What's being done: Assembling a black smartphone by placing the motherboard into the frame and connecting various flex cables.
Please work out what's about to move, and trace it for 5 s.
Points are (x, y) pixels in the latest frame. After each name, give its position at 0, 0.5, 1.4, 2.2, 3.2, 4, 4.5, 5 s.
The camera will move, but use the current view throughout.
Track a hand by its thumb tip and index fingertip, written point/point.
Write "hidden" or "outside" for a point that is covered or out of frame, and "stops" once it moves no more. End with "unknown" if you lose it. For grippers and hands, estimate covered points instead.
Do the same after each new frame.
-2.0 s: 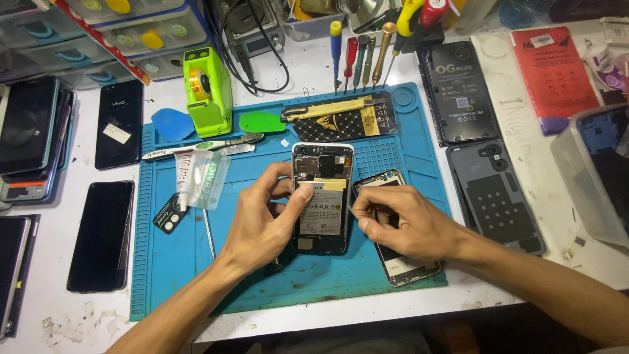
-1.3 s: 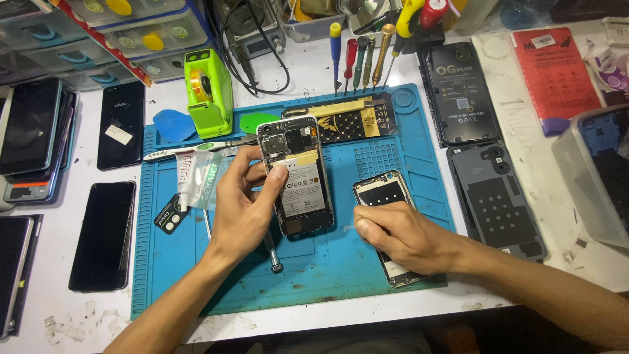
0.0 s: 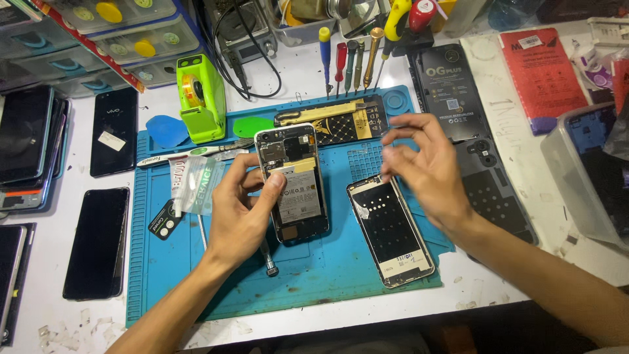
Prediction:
white smartphone with cracked screen and open back: (293, 184) (319, 204) (303, 189) (320, 188) (316, 186) (336, 205) (338, 184) (337, 187)
left hand: (280, 177)/(280, 162) (305, 197)/(306, 182) (288, 182)/(288, 168) (298, 195)/(301, 164) (317, 221)/(302, 164) (338, 229)/(317, 172) (311, 201)/(316, 181) (304, 197)/(315, 196)
right hand: (385, 150)/(392, 122) (340, 237)/(335, 212) (340, 241)/(335, 237) (352, 209)/(345, 202) (352, 239)/(338, 177) (346, 231)/(323, 225) (352, 197)/(332, 179) (365, 199)/(343, 195)

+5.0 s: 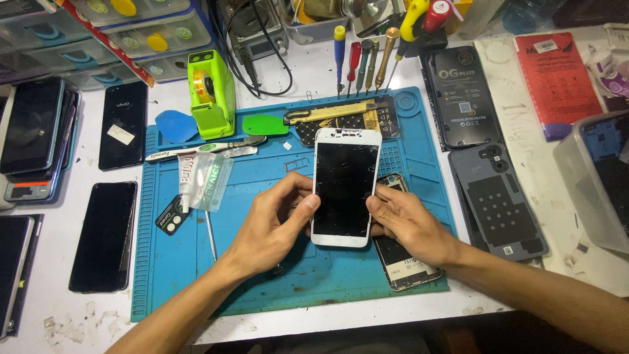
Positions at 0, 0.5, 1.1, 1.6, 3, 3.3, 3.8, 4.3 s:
left hand: (312, 197)/(323, 196) (309, 193)/(321, 188) (314, 194)/(323, 188) (308, 192)/(319, 186) stops
right hand: (372, 201)/(350, 196) (364, 217)/(341, 177) (369, 203)/(346, 181) (361, 230)/(341, 181) (366, 209)/(339, 181) (362, 218)/(339, 183) (365, 203)/(339, 185) (361, 227)/(340, 187)

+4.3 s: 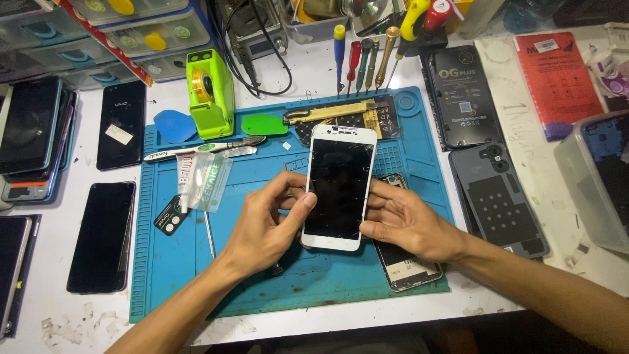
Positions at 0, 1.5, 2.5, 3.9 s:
right hand: (361, 227)/(340, 187) (360, 215)/(335, 194) (362, 216)/(341, 193) (369, 200)/(364, 209)

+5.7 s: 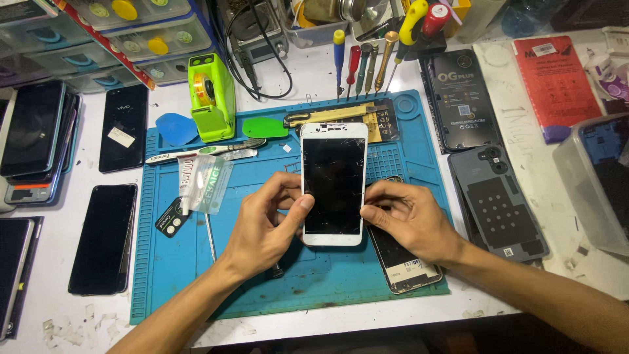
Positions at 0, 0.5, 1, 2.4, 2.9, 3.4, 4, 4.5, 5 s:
white smartphone with cracked screen and open back: (334, 184) (339, 189) (335, 186) (318, 168) (323, 172) (322, 172) (317, 165) (310, 160) (310, 162)
left hand: (305, 199)/(312, 189) (310, 203)/(316, 193) (304, 199)/(311, 187) (288, 186)/(298, 176) (292, 190)/(301, 178) (294, 187)/(301, 177) (296, 187)/(301, 177) (291, 185)/(294, 175) (290, 185)/(293, 174)
right hand: (363, 208)/(358, 205) (366, 199)/(363, 219) (364, 206)/(358, 214) (361, 214)/(369, 236) (357, 223)/(347, 214) (354, 229)/(346, 213) (353, 231)/(344, 208) (360, 211)/(349, 228) (361, 211)/(355, 221)

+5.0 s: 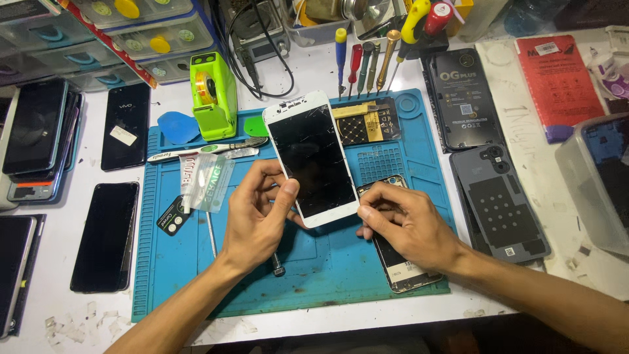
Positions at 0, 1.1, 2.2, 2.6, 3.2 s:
right hand: (363, 210)/(357, 219) (357, 222)/(349, 219) (359, 218)/(355, 226) (349, 231)/(360, 228) (363, 214)/(355, 231)

